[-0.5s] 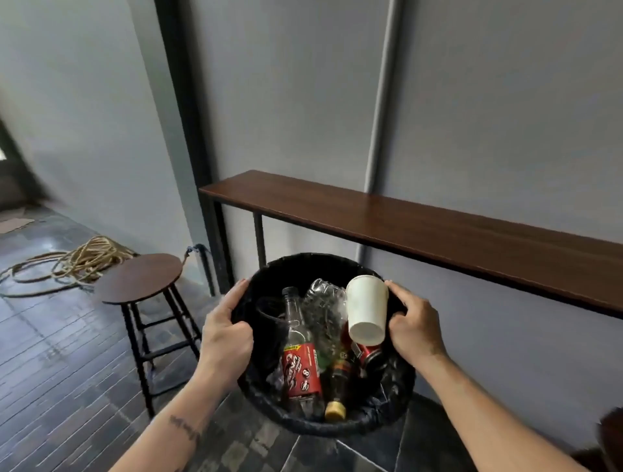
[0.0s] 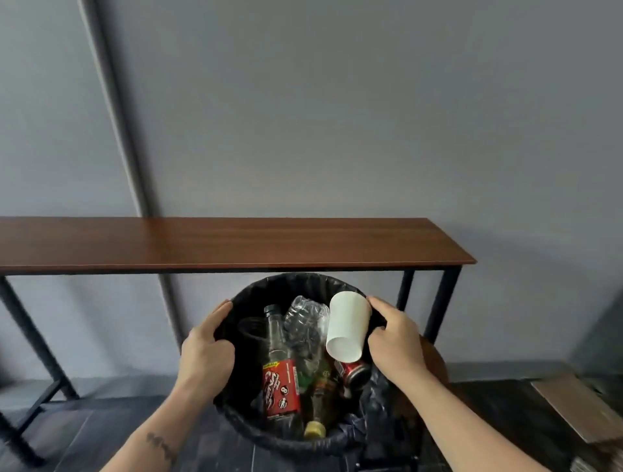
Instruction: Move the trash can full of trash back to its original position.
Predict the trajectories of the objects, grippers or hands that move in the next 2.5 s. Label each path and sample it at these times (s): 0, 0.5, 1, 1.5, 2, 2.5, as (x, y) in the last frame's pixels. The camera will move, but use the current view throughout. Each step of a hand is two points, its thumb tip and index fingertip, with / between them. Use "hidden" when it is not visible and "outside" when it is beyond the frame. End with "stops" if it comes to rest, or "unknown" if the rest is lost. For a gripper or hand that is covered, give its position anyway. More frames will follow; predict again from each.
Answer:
black trash can filled with trash: (304, 365) (513, 361) (584, 347) (561, 344) (482, 396) (460, 404)
left hand: (217, 353)/(235, 302) (432, 321)/(443, 289) (510, 303)/(517, 282) (513, 324)/(507, 311) (455, 385)/(445, 375) (436, 401)/(426, 389)
right hand: (381, 329)/(368, 294) (613, 359)/(589, 319) outside (616, 346)/(602, 328) (510, 394)/(504, 380) (483, 400)/(479, 386)

